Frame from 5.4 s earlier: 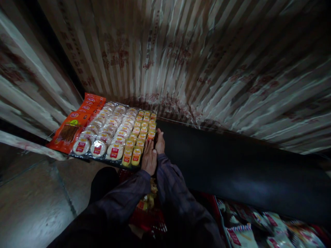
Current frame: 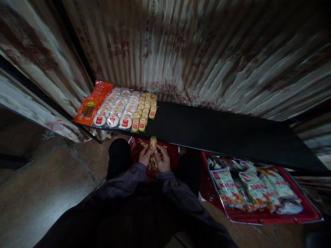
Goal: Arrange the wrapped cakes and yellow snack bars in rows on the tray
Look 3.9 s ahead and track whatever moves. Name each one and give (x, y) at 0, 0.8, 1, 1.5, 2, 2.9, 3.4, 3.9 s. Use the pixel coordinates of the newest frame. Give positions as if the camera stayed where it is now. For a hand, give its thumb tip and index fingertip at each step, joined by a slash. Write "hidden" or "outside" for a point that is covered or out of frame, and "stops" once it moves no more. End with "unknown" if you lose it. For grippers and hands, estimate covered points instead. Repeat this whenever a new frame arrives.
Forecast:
yellow wrapped snack bar: (153, 143) (158, 132) (157, 129) (156, 118) (153, 117) stops
left hand: (153, 146)/(153, 145) (153, 138)/(155, 133) (154, 135)/(154, 129) (157, 127)/(156, 122) (157, 126)/(157, 119) stops
right hand: (156, 151)/(155, 146) (158, 137)/(159, 133) (158, 132)/(158, 129) (157, 123)/(158, 121) (154, 122)/(155, 118) (162, 112)/(159, 110) (164, 109)/(160, 107) (166, 105)/(162, 105)

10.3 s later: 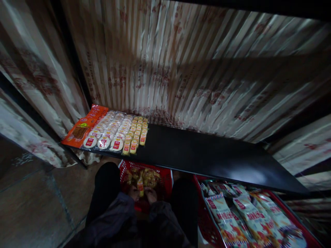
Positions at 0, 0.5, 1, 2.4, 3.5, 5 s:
yellow wrapped snack bar: hidden (141, 185) (142, 180) (143, 171) (148, 159) (143, 142)

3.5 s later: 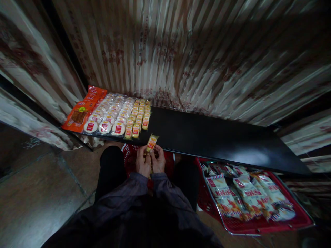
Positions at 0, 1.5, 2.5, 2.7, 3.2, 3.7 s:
yellow wrapped snack bar: (152, 143) (146, 127) stops
left hand: (147, 154)/(147, 147) (146, 140)/(147, 134) (148, 142)/(150, 132) stops
right hand: (151, 150)/(154, 146) (147, 134)/(149, 129) (155, 125)/(153, 122) (154, 125)/(152, 122) (157, 116)/(152, 114) (155, 114)/(151, 112)

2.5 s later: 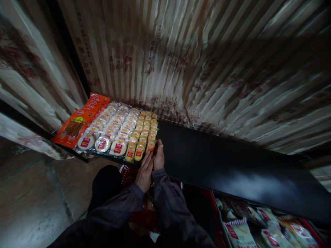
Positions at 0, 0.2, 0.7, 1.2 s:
right hand: (161, 145)/(158, 140) (161, 145)/(157, 139) (165, 135)/(158, 130) (162, 132)/(157, 128)

